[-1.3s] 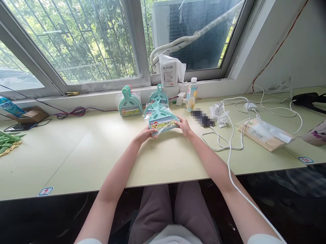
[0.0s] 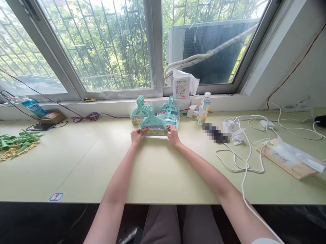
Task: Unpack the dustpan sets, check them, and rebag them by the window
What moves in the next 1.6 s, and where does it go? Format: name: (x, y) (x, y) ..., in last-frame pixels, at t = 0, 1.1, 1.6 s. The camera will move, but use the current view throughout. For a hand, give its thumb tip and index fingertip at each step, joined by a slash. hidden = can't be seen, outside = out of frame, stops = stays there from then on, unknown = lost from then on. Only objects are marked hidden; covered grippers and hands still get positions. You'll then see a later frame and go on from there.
bagged teal dustpan set: (153, 125) (140, 115) (140, 115)
bagged teal dustpan set: (170, 120) (172, 122) (181, 130)
left hand: (145, 131)/(145, 131) (136, 122)/(125, 114) (149, 130)/(148, 132)
right hand: (166, 131)/(165, 127) (178, 125)/(184, 120) (188, 133)/(191, 127)

